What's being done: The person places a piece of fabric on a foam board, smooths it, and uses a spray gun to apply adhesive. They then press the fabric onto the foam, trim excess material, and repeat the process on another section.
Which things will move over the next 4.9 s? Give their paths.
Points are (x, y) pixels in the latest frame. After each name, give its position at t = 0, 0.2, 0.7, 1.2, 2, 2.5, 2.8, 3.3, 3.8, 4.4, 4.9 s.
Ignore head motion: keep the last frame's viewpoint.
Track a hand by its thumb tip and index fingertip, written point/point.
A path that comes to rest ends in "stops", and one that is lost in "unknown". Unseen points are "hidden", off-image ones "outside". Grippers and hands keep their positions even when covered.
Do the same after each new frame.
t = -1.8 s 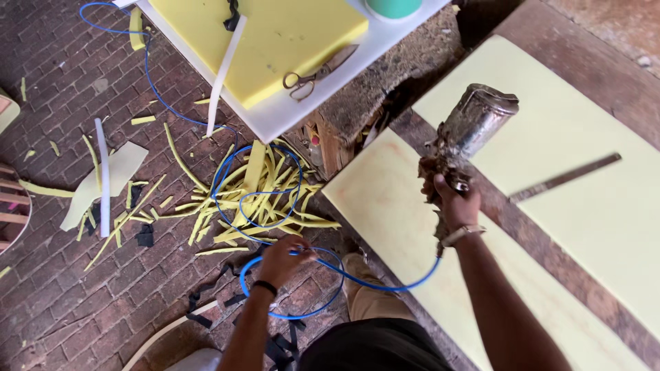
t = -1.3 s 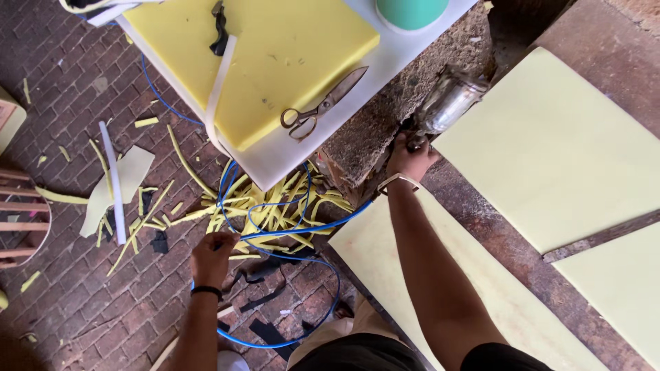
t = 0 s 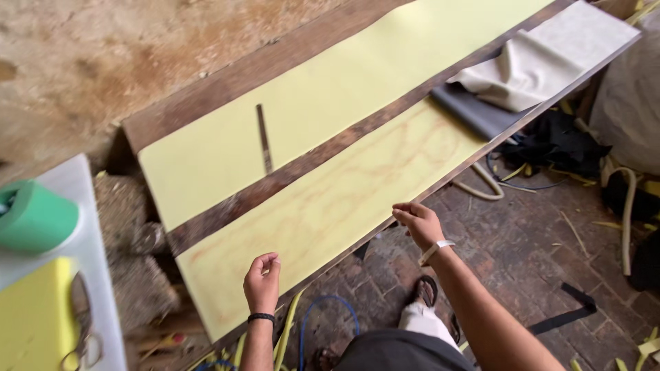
white fabric with dark grey backing: (526, 70) (526, 70) (526, 70) (517, 78) (513, 80) (508, 70) (493, 65) (440, 126) (478, 119) (473, 123) (450, 118)
left hand: (277, 259)/(275, 256) (338, 226)/(335, 224) (447, 140)/(440, 138) (478, 78)/(466, 88) (510, 55)/(487, 70) (460, 88)/(448, 95) (388, 92)/(379, 97) (341, 116)/(331, 121) (387, 127)/(376, 132) (394, 117)/(383, 119) (351, 80)/(351, 83)
right hand: (396, 211)/(395, 207) (467, 197)/(464, 194) (531, 137)/(534, 134) (564, 79)/(563, 81) (504, 83)/(491, 76) (495, 110)/(467, 100) (455, 100)/(450, 89) (430, 135)/(426, 111) (407, 148)/(398, 130) (403, 152)/(398, 132) (403, 173)/(395, 149)

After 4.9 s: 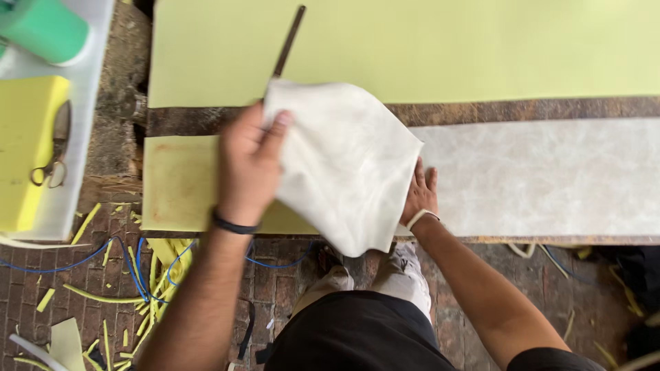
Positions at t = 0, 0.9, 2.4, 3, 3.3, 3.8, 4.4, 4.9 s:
white fabric with dark grey backing: (464, 180) (309, 181) (258, 176) (254, 182) (251, 183) (423, 209) stops
left hand: (285, 117)/(292, 115) outside/(2, 150) (96, 172)/(98, 172) (135, 189)/(136, 186) (142, 181)/(135, 166) (155, 205)/(156, 190) (175, 177)/(171, 151) (271, 188)/(264, 157)
right hand: (386, 196)/(398, 163) (283, 173)/(297, 137) (220, 204)/(244, 181) (152, 197)/(169, 171) (144, 200)/(166, 185) (137, 166)/(143, 143) (266, 170)/(291, 149) (270, 161)/(290, 135)

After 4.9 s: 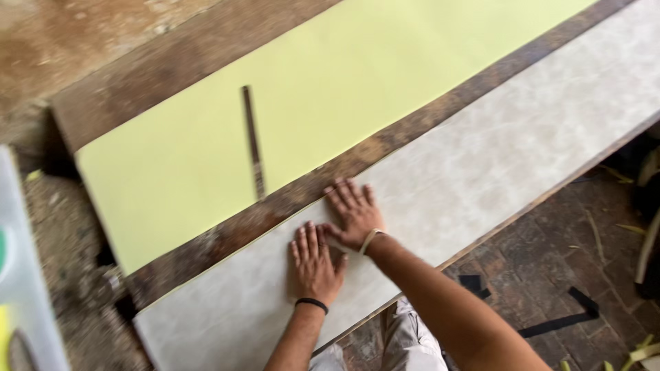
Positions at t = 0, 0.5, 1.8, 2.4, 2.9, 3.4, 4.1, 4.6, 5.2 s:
long flat metal blade: (254, 142) (254, 142) (254, 142) (281, 126) (212, 212) (201, 265) (243, 239) (315, 200) (397, 166)
left hand: (342, 252)/(317, 223) (454, 169)/(438, 138) (364, 256)/(334, 240) (231, 269)/(190, 277) (220, 271)/(185, 280) (221, 270)/(190, 278) (217, 268)/(182, 276) (218, 265)/(182, 275) (385, 216)/(344, 207)
right hand: (325, 225)/(330, 188) (503, 103)/(513, 75) (355, 196)/(344, 176) (293, 178)/(312, 172) (287, 213)/(287, 213) (263, 230)/(267, 227) (319, 200)/(315, 201) (377, 163)/(370, 167) (438, 150)/(424, 154)

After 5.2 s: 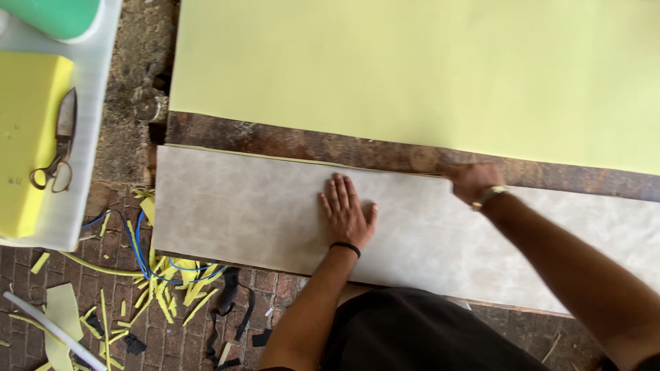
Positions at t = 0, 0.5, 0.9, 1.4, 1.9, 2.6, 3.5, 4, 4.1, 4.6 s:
long flat metal blade: (402, 172) (471, 177) (513, 180) (528, 182) (509, 76) stops
thin yellow foam strip: (278, 158) (278, 158) (278, 158) (278, 158) (333, 150) (316, 160) (555, 230) outside outside hidden
left hand: (373, 205)/(344, 177) (375, 201)/(345, 174) (372, 200)/(342, 173) (367, 195)/(340, 171) (364, 156)/(367, 159) (366, 165)/(366, 164) (458, 231)/(463, 220) (550, 260)/(569, 227) (581, 269)/(592, 229) outside
right hand: (460, 177)/(447, 173) (518, 183)/(504, 180) (556, 183)/(548, 183) (560, 172)/(551, 172) (498, 144)/(507, 132) (448, 154)/(442, 163) (593, 281)/(601, 284) outside outside outside

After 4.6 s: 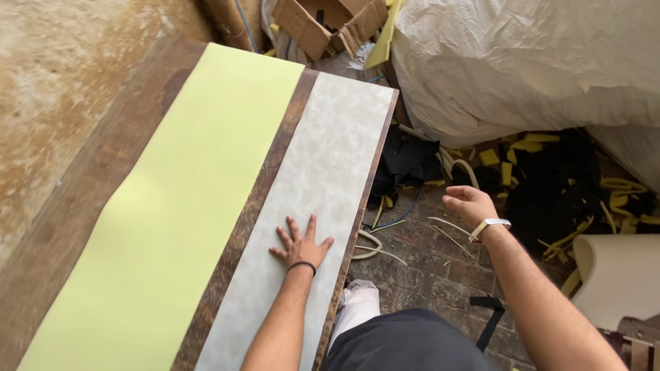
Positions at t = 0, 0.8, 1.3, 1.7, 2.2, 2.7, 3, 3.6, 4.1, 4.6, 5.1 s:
white fabric with dark grey backing: (289, 247) (289, 247) (261, 314) (240, 340) outside outside outside outside outside outside outside
left hand: (333, 242)/(312, 217) (341, 209)/(314, 195) (349, 247)/(325, 237) (294, 271)/(290, 271) outside outside outside outside outside outside outside
right hand: (445, 200)/(448, 191) (384, 130)/(382, 120) (376, 127)/(378, 124) (291, 244)/(289, 241) (272, 338)/(266, 325) outside outside outside outside outside outside

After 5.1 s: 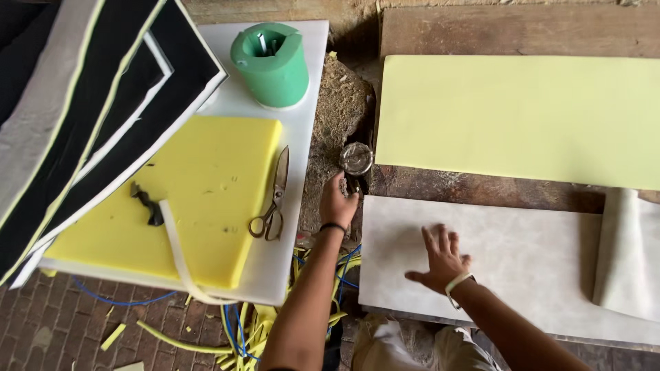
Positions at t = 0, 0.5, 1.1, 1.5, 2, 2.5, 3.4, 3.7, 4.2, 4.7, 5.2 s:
metal spray gun: (355, 163) (353, 148) (335, 178) (373, 368) outside outside outside outside outside outside outside
blue air hose: (345, 273) (345, 273) (309, 290) outside outside outside outside outside outside outside outside
left hand: (357, 194)/(341, 172) (355, 180)/(355, 144) (328, 202)/(332, 162) (313, 298)/(314, 249) outside/(653, 334) outside outside outside outside outside outside
right hand: (404, 277)/(422, 228) (394, 280)/(414, 235) (387, 271)/(406, 223) (411, 291)/(411, 258) outside/(579, 350) outside outside outside outside outside outside

